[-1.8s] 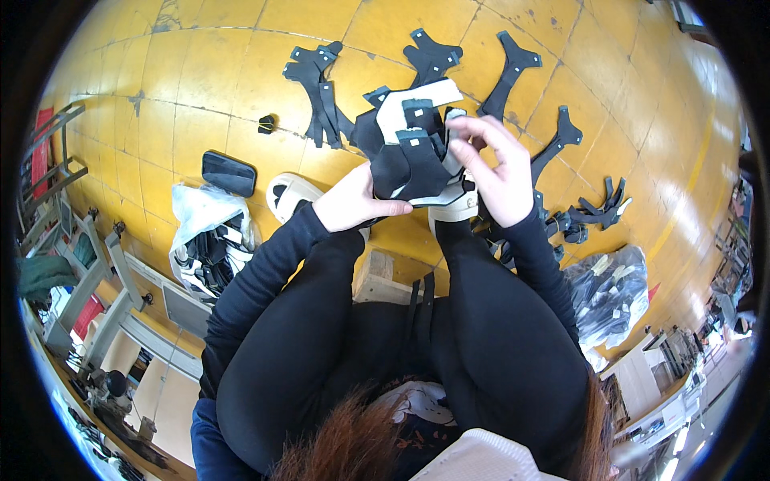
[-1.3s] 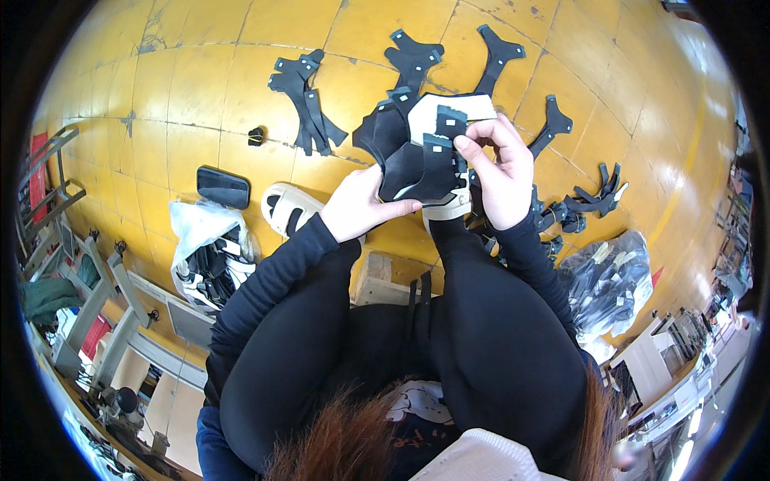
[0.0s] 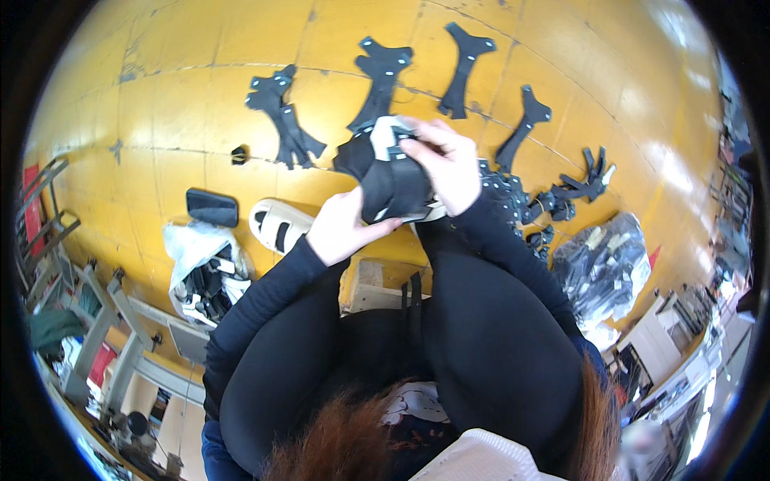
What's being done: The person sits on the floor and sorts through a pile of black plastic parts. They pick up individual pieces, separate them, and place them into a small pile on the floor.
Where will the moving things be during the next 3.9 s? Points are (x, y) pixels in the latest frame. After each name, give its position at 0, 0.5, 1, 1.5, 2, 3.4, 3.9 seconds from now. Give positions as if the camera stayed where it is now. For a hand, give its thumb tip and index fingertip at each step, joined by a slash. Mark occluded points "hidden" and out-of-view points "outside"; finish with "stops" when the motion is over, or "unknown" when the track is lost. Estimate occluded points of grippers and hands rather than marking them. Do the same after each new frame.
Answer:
bundle of black and white flat pieces: (387, 172) (380, 170) (381, 170) (382, 173) (370, 162) (360, 152) (326, 173)
black Y-shaped flat piece: hidden hidden hidden hidden (402, 144) (531, 132) (418, 119)
left hand: (396, 223)/(379, 190) (390, 221)/(368, 195) (388, 223)/(366, 199) (383, 220)/(358, 200) (379, 210)/(356, 187) (363, 199)/(341, 180) (342, 224)/(330, 182)
right hand: (403, 147)/(404, 129) (398, 155)/(395, 126) (402, 163)/(399, 150) (407, 162)/(409, 154) (414, 156)/(399, 148) (565, 123)/(560, 115) (439, 111)/(429, 92)

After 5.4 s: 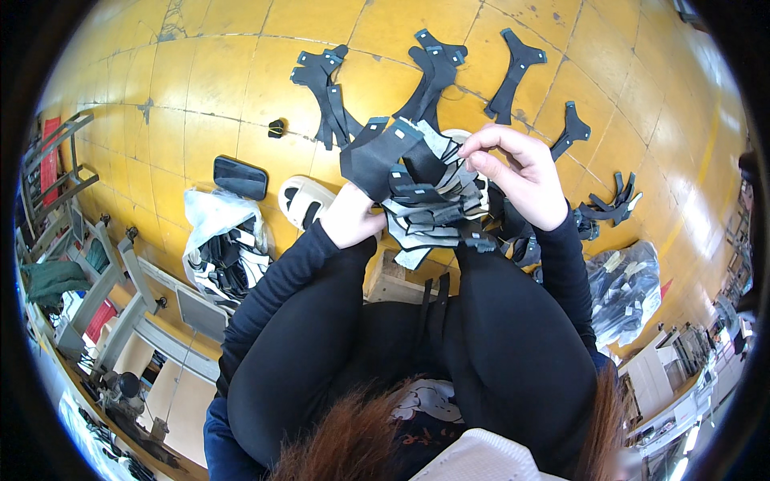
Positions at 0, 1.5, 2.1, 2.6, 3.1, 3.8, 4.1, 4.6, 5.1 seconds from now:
bundle of black and white flat pieces: (419, 186) (429, 176) (425, 183) (428, 185) (419, 191) (441, 181) (420, 169) (435, 178) (439, 181)
black Y-shaped flat piece: hidden (540, 114) (517, 70) stops
black Y-shaped flat piece: hidden hidden hidden hidden hidden (553, 145) (603, 159) (559, 139) (567, 138)
left hand: (385, 209)/(403, 174) (403, 225)/(409, 190) (391, 222)/(406, 188) (392, 221)/(408, 189) (391, 220)/(400, 192) (413, 218)/(419, 177) (400, 208)/(399, 168) (407, 223)/(409, 184) (409, 225)/(416, 188)
right hand: (471, 160)/(463, 154) (576, 118)/(571, 109) (530, 84)/(531, 71) (485, 142)/(475, 133) (435, 192)/(441, 187) (577, 156)/(583, 166) (617, 175)/(622, 166) (577, 127)/(583, 117) (507, 157)/(498, 141)

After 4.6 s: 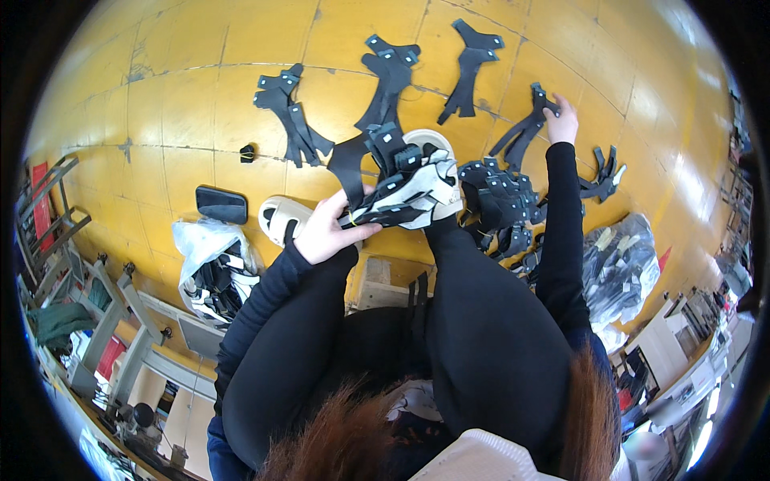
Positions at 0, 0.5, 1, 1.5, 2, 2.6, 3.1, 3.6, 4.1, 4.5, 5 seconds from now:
bundle of black and white flat pieces: (397, 183) (401, 184) (394, 190) (395, 198) (405, 206) (406, 207) (411, 212) (409, 205) (389, 191) (389, 191) (387, 197)
left hand: (375, 231)/(373, 192) (378, 233)/(379, 195) (367, 233)/(377, 197) (366, 235)/(381, 206) (365, 235)/(366, 230) (365, 233)/(388, 218) (369, 238)/(392, 219) (370, 236)/(393, 213) (369, 233)/(371, 192) stops
right hand: (547, 106)/(551, 94) (459, 152)/(447, 137) (450, 192)/(444, 189) (438, 172)/(430, 168) (436, 186)/(419, 162) (440, 230)/(431, 222) (426, 189)/(417, 174) (432, 157)/(425, 132) (442, 185)/(428, 172) (440, 185)/(429, 177) (437, 194)/(425, 172)

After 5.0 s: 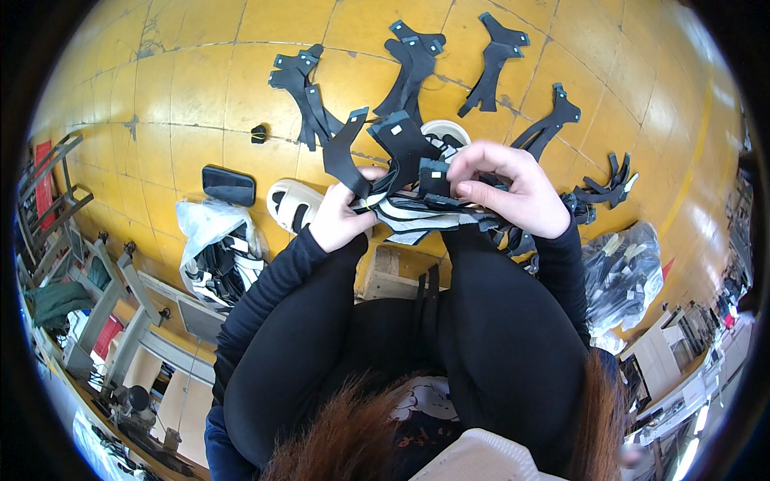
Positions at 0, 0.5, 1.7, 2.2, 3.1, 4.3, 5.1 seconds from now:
bundle of black and white flat pieces: (409, 186) (405, 192) (406, 182) (409, 184) (394, 187) (391, 188) (378, 186)
white paper slip: hidden hidden (232, 93) (255, 82) hidden hidden hidden
left hand: (381, 217)/(388, 177) (371, 210)/(379, 172) (381, 213)/(385, 176) (371, 219)/(378, 185) (364, 217)/(374, 178) (380, 223)/(379, 178) (377, 221)/(369, 187)
right hand: (464, 188)/(453, 164) (455, 219)/(434, 209) (450, 154)/(422, 130) (301, 86)/(275, 76) (437, 133)/(430, 121) (425, 179)/(423, 162) (411, 185)/(415, 178)

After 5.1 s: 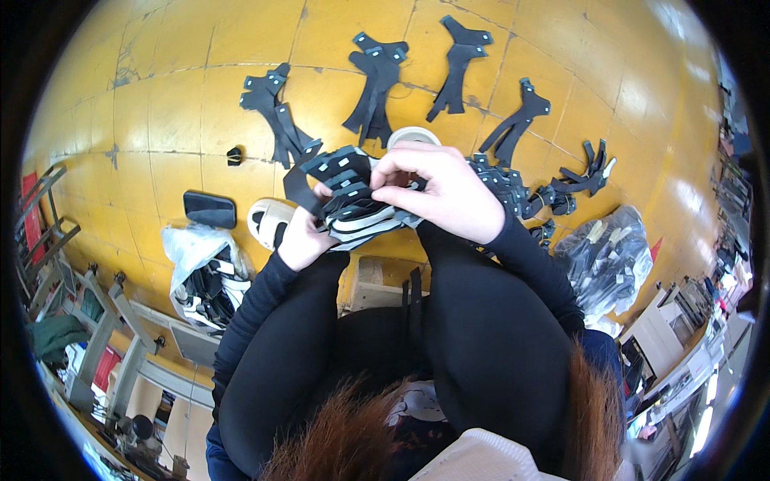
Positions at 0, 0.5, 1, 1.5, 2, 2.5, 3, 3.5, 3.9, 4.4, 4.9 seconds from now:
bundle of black and white flat pieces: (351, 198) (347, 194) (351, 193) (354, 199) (351, 207) (351, 209) (350, 198) (354, 198) (353, 208) (343, 189) (336, 192)
left hand: (355, 233)/(344, 200) (352, 225)/(340, 196) (349, 221)/(343, 188) (349, 221)/(337, 184) (347, 222)/(336, 192) (348, 226)/(332, 195) (340, 221)/(341, 207) (343, 220)/(357, 204) (344, 219)/(339, 181) (344, 224)/(340, 184) (328, 214)/(329, 183)
right hand: (381, 195)/(384, 188) (386, 199)/(387, 191) (397, 200)/(389, 192) (393, 194)/(375, 166) (389, 208)/(370, 166) (388, 218)/(378, 196) (392, 223)/(378, 211) (398, 214)/(379, 205) (392, 191)/(376, 162) (398, 187)/(382, 165) (394, 196)/(369, 152)

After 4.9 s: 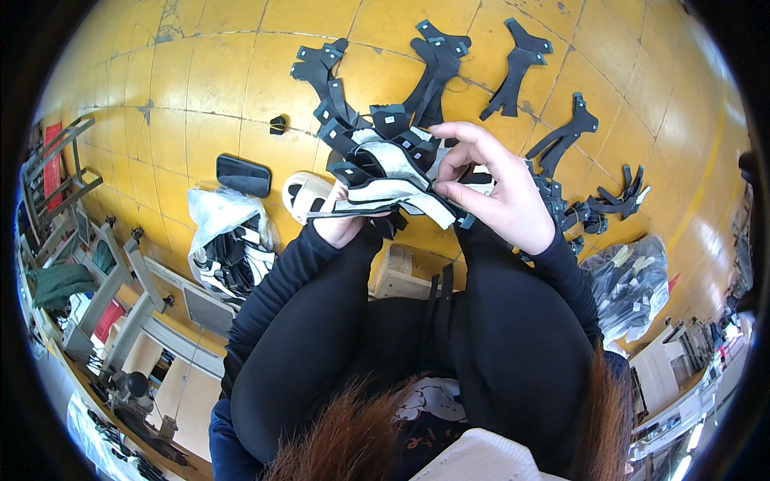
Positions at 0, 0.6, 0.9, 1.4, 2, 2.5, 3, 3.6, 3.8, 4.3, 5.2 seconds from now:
bundle of black and white flat pieces: (387, 174) (376, 178) (364, 183) (351, 162) (356, 148) (380, 149) (413, 166) (412, 160) (424, 169) (427, 182) (419, 197)
left hand: (372, 196)/(376, 165) (332, 184)/(356, 179) (341, 175)/(356, 173) (335, 206)/(361, 154) (364, 196)/(377, 167) (381, 198)/(378, 172) (402, 209)/(411, 190) (376, 194)/(397, 159) (400, 195)/(409, 165) (411, 211)/(415, 190) (406, 224)/(424, 200)
right hand: (450, 188)/(433, 139) (454, 181)/(442, 133) (469, 151)/(459, 119) (465, 154)/(452, 131) (463, 156)/(450, 134) (481, 141)/(467, 130) (476, 143)/(465, 132) (474, 144)/(464, 122) (482, 130)/(467, 109) (478, 139)/(458, 130) (452, 183)/(442, 172)

